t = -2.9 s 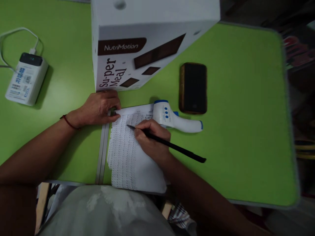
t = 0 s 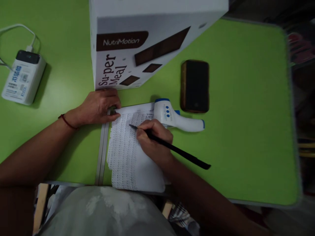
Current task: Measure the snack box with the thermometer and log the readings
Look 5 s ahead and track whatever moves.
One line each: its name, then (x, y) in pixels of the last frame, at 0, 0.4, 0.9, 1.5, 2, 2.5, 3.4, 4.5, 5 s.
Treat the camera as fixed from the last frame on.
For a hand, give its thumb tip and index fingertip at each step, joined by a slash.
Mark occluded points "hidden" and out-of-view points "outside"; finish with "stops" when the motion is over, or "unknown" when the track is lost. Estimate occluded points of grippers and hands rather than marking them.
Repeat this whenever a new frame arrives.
right hand: (140, 130)/(141, 134) (137, 131)/(138, 135) (136, 132)/(137, 137) (138, 131)/(138, 136) (139, 131)/(141, 135) (136, 132)/(137, 137) (138, 133)/(139, 138) (137, 133)/(139, 138) (136, 135)/(138, 140)

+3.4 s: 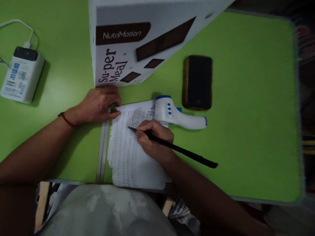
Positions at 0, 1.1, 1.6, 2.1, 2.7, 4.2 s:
white NutriMotion snack box: (145, 33) (145, 33) (145, 33) (145, 33) (145, 33) (125, 43)
white and blue infrared thermometer: (177, 115) (177, 115) (177, 115) (177, 115) (177, 115) (163, 111)
black pen: (173, 146) (172, 147) (170, 148) (171, 148) (173, 148) (141, 167)
left hand: (120, 112)/(117, 108) (120, 112)/(117, 108) (120, 112)/(117, 108) (120, 112)/(118, 108) (120, 113)/(118, 109) (107, 83)/(86, 52)
right hand: (138, 131)/(140, 136) (138, 131)/(140, 136) (137, 133)/(138, 138) (138, 132)/(140, 137) (140, 132)/(141, 137) (169, 118)/(165, 105)

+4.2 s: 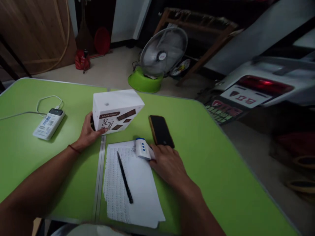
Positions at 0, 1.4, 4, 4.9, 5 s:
white NutriMotion snack box: (117, 111) (125, 126) (128, 109) stops
white and blue infrared thermometer: (149, 151) (133, 144) (149, 149) stops
black pen: (125, 178) (125, 178) (136, 170) (156, 168) (155, 169)
left hand: (108, 130)/(96, 113) (112, 138)/(107, 124) (120, 156)/(117, 144) stops
right hand: (155, 157)/(150, 146) (124, 148)/(122, 147) (131, 163)/(133, 152) (132, 157)/(133, 156) (130, 159)/(131, 158)

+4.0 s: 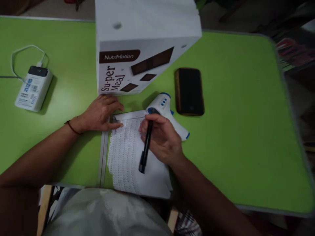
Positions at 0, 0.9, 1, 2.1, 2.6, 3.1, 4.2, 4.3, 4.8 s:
black pen: (147, 144) (175, 140) (175, 141) (164, 146) (166, 146) stops
right hand: (140, 135)/(144, 121) (141, 127)/(142, 126) (138, 129)/(140, 128) (133, 130)/(136, 134) (135, 130)/(136, 134) stops

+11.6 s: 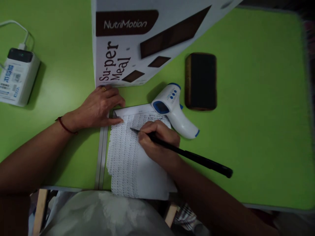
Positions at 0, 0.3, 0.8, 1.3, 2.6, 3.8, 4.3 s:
white NutriMotion snack box: (150, 32) (150, 32) (150, 32) hidden (134, 66) (139, 66) (134, 46)
white and blue infrared thermometer: (175, 111) (175, 111) (175, 111) (164, 106) (179, 95) (183, 99) (159, 106)
black pen: (181, 151) (181, 154) (138, 150) stops
left hand: (124, 122)/(120, 108) (124, 122)/(121, 108) (117, 90)/(94, 77) unknown
right hand: (141, 133)/(145, 139) (140, 131)/(142, 136) (142, 131)/(128, 128) (161, 117)/(167, 103) (163, 107)/(141, 104) (162, 107)/(142, 100) (147, 125)/(139, 108)

